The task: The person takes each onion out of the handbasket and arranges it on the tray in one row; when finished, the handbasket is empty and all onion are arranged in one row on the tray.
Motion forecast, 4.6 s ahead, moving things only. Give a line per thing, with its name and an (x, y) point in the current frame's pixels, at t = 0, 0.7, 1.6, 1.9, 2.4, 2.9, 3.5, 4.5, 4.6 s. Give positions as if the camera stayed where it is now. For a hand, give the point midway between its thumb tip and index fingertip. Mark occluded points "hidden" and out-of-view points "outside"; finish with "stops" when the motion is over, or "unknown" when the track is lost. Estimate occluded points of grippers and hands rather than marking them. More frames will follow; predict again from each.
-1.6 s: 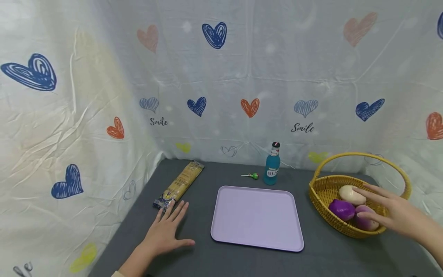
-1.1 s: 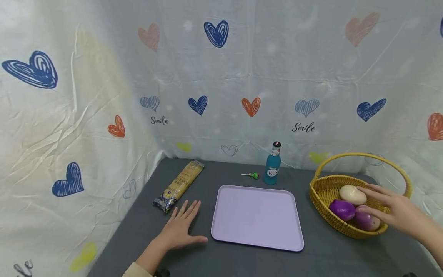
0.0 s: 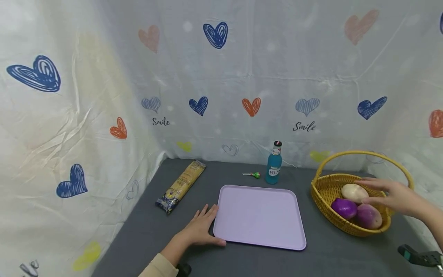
right hand: (358, 192) (354, 193) (351, 190) (349, 190) (349, 193) (349, 195) (347, 193) (343, 188) (343, 188)

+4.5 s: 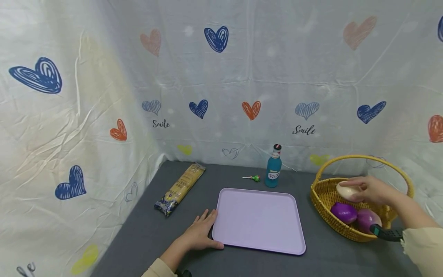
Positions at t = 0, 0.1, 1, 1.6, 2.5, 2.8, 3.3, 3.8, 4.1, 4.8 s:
white onion: (350, 191) (349, 191) (347, 191) (343, 192) (338, 191) (337, 190) (333, 190) (329, 190) (328, 190) (324, 191)
right hand: (343, 192) (342, 192) (342, 192) (339, 193) (335, 192) (333, 192) (329, 191) (327, 192) (325, 192) (321, 193)

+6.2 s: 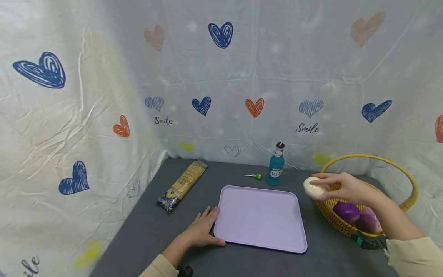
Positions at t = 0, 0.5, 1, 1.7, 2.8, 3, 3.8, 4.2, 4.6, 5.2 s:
white onion: (316, 189) (312, 189) (308, 191) (304, 192) (293, 191) (290, 190) (281, 191) (275, 193) (270, 193) (261, 195)
right hand: (315, 190) (310, 191) (305, 193) (301, 194) (291, 193) (288, 193) (280, 194) (274, 196) (268, 197) (259, 198)

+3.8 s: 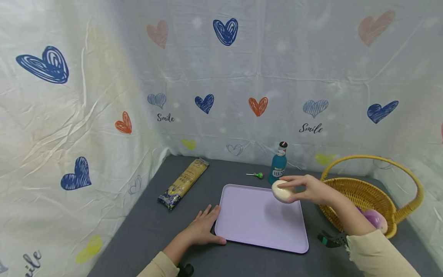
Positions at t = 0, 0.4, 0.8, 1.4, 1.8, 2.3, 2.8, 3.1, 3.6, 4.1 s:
white onion: (284, 191) (277, 193) (272, 193) (263, 194) (259, 194) (252, 195) (247, 194) (241, 195) (235, 198) (233, 202)
right hand: (282, 194) (276, 196) (271, 197) (261, 198) (257, 197) (250, 196) (244, 196) (239, 197) (232, 200) (229, 201)

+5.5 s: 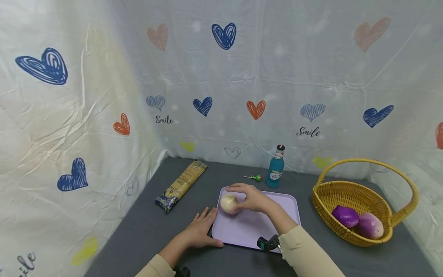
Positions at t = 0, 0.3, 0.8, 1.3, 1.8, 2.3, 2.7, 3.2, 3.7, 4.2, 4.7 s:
right hand: (228, 199) (234, 195) (242, 189) (248, 188) (255, 187) (261, 187) (268, 186) (275, 185) (285, 186) (296, 185) (309, 190)

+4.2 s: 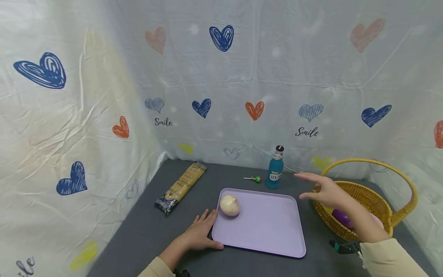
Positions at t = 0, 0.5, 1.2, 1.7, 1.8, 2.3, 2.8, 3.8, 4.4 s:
deep purple onion: (344, 218) (344, 218) (344, 218) (344, 218) (344, 218) (345, 217) (343, 215) (339, 209) (339, 204)
right hand: (296, 186) (309, 190) (326, 200) (337, 209) (339, 211) (343, 218) (340, 215) (335, 208) (337, 202)

